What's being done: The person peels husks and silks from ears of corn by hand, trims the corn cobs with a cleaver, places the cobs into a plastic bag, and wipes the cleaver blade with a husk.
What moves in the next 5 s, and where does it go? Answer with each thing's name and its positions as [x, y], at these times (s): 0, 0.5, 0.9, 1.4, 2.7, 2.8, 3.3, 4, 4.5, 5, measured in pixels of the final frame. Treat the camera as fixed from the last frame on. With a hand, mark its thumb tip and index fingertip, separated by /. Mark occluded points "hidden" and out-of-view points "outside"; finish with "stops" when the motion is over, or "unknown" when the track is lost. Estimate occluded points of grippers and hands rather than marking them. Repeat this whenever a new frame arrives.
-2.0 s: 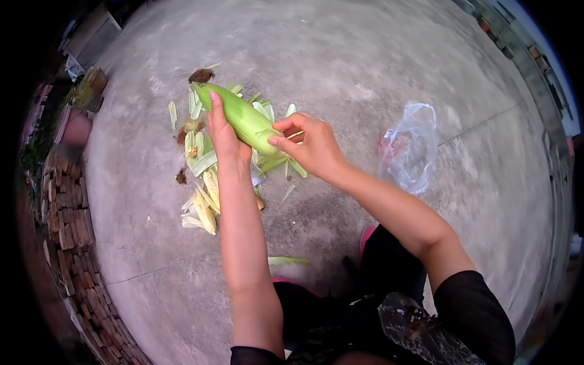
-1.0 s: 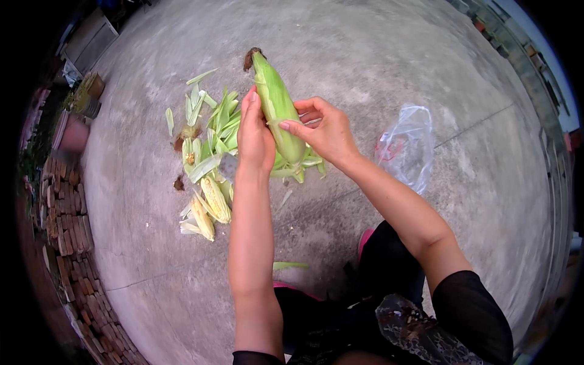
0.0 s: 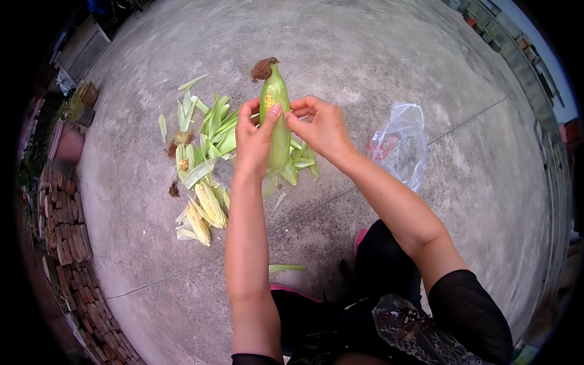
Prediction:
ear of corn: [276, 120] [277, 123] [270, 123] [252, 124] [268, 127] [272, 128] [277, 117] [257, 132] [243, 141] [192, 173]
green husk leaf: hidden hidden [282, 124] [276, 104] hidden hidden hidden hidden hidden hidden
left hand: [275, 103]/[264, 99] [275, 105]/[271, 102] [280, 110]/[271, 104] [240, 106]/[245, 103] [264, 102]/[267, 103] [270, 102]/[270, 101] [287, 110]/[277, 98] [238, 97]/[250, 102] [198, 116]/[219, 111] [154, 173]/[169, 162]
right hand: [288, 115]/[292, 115] [293, 111]/[291, 114] [289, 112]/[288, 118] [285, 107]/[279, 114] [280, 125]/[284, 124] [283, 115]/[286, 115] [297, 102]/[298, 104] [289, 104]/[281, 114] [282, 114]/[277, 125] [288, 136]/[294, 138]

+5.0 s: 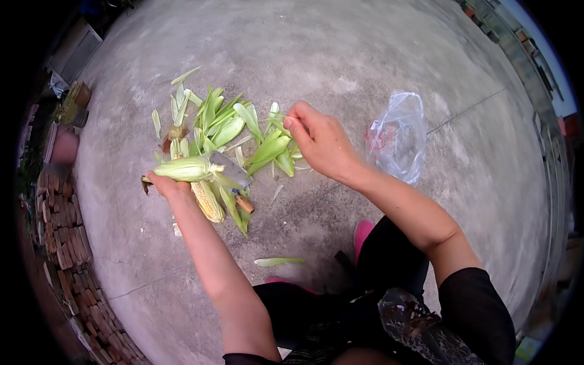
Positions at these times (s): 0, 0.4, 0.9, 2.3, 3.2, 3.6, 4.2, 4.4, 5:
ear of corn: [186, 169] [238, 132] [234, 150] [218, 144] [199, 143] [187, 157] [197, 144] stops
broad green husk leaf: hidden hidden hidden [239, 113] [267, 97] [267, 102] [262, 81] [291, 168] [277, 212]
left hand: [147, 171]/[163, 159] [200, 93]/[225, 90] [225, 124]/[225, 127] [235, 128]/[220, 135] [240, 131]/[227, 128] [204, 142]/[209, 140] [217, 148]/[226, 140] [220, 147]/[223, 138] [198, 136]/[201, 134]
right hand: [283, 128]/[290, 129] [254, 121]/[259, 118] [244, 138]/[253, 143] [253, 119]/[249, 128] [261, 109]/[253, 124] [255, 100]/[245, 121] [258, 102]/[267, 121] [273, 155]/[276, 129] [237, 168]/[252, 151]

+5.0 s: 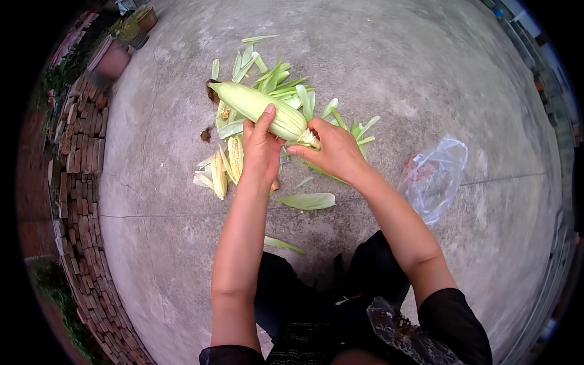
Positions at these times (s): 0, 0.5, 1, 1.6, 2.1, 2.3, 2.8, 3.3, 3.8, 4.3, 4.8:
ear of corn: [261, 110] [251, 119] [252, 123] [258, 119] [280, 103] [291, 108] [290, 133] [280, 142] [280, 141] [243, 145] [270, 142]
pale green husk leaf: hidden hidden hidden hidden hidden hidden hidden hidden hidden [288, 150] [283, 122]
left hand: [267, 106]/[267, 103] [279, 112]/[258, 113] [271, 122]/[267, 119] [269, 123]/[277, 118] [311, 128]/[283, 111] [326, 141]/[289, 110] [304, 144]/[281, 122] [269, 136]/[283, 130] [300, 151]/[286, 135] [233, 139]/[261, 125] [276, 150]/[264, 126]
right hand: [291, 149]/[310, 139] [279, 161]/[298, 148] [274, 169]/[290, 159] [303, 175]/[314, 158] [318, 123]/[323, 125] [315, 108]/[313, 107] [306, 125]/[306, 122] [302, 120]/[300, 123] [296, 120]/[298, 123] [305, 121]/[311, 125] [286, 126]/[280, 140]

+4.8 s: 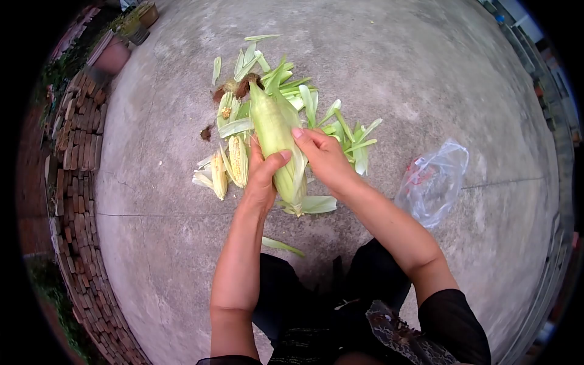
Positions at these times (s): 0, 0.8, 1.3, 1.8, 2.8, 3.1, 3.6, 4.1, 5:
ear of corn: [277, 143] [271, 132] [216, 147] [236, 149] [250, 147] [272, 154] [302, 156] [274, 152] [228, 159]
pale green husk leaf: [292, 123] [297, 107] [300, 121] hidden hidden hidden hidden hidden hidden
husk strip with brown silk: hidden hidden hidden hidden hidden hidden hidden [316, 168] [323, 215]
left hand: [285, 151]/[271, 127] [286, 134]/[278, 130] [200, 134]/[211, 131] [224, 143]/[242, 130] [247, 132]/[249, 127] [282, 155]/[283, 138] [316, 171]/[300, 148] [257, 129]/[284, 139] [203, 147]/[218, 144]
right hand: [296, 128]/[288, 141] [305, 129]/[302, 141] [338, 109]/[321, 114] [309, 138]/[316, 134] [333, 113]/[321, 122] [313, 121]/[315, 119] [316, 122]/[318, 128] [349, 102]/[341, 116] [331, 182]/[343, 183]

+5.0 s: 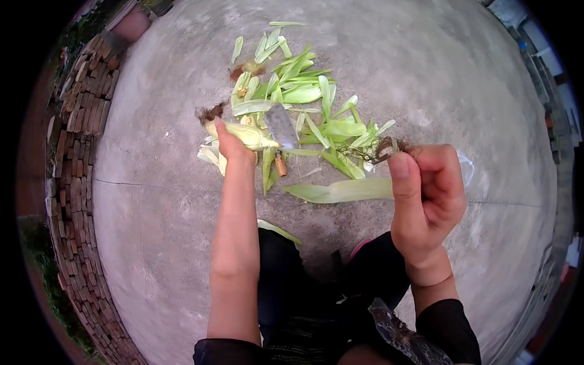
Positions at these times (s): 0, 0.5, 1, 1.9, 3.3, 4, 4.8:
ear of corn: [242, 135] [261, 119] [271, 128] [263, 133] [332, 141] [308, 144] [257, 127]
corn stalk stub: hidden [294, 167] [301, 178] [314, 171] hidden hidden [309, 191]
thin inner husk leaf: hidden hidden hidden hidden [338, 134] [323, 152] [318, 154]
left hand: [219, 119]/[233, 119] [232, 103]/[265, 95] [261, 104]/[282, 116] [255, 115]/[281, 132] [345, 155]/[330, 140] [310, 118]/[320, 129] [252, 105]/[263, 111]
right hand: [370, 157]/[378, 161] [282, 173]/[301, 176] [287, 176]/[306, 163] [319, 179]/[323, 166] [358, 125]/[355, 128] [354, 123]/[350, 129] [342, 157]/[357, 158]

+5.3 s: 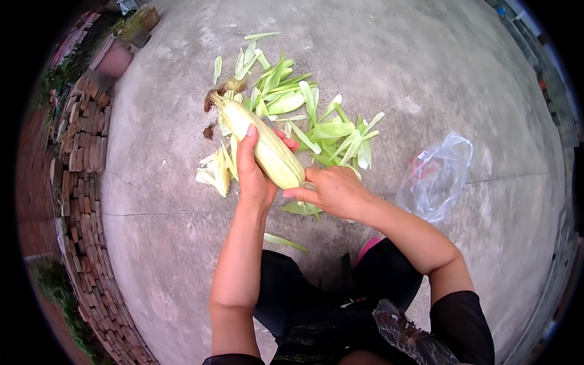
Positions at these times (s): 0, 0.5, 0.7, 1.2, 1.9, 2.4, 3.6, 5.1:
ear of corn: [262, 144] [271, 140] [305, 143] [315, 144] [304, 154] [261, 142] [265, 110] [247, 245]
thin inner husk leaf: [308, 187] [329, 195] [329, 195] [329, 195] [329, 195] [329, 195] [329, 195] hidden
left hand: [249, 126]/[270, 123] [293, 138]/[272, 132] [325, 163]/[300, 142] [331, 168]/[310, 140] [294, 135]/[313, 140] [244, 119]/[261, 115] [267, 138]/[232, 102] [265, 263]/[256, 246]
right hand: [291, 196]/[318, 189] [300, 154]/[313, 142] [318, 122]/[325, 120] [338, 109]/[335, 115] [346, 100]/[341, 105] [333, 108]/[337, 116] [393, 88]/[390, 98] [215, 199]/[235, 215]

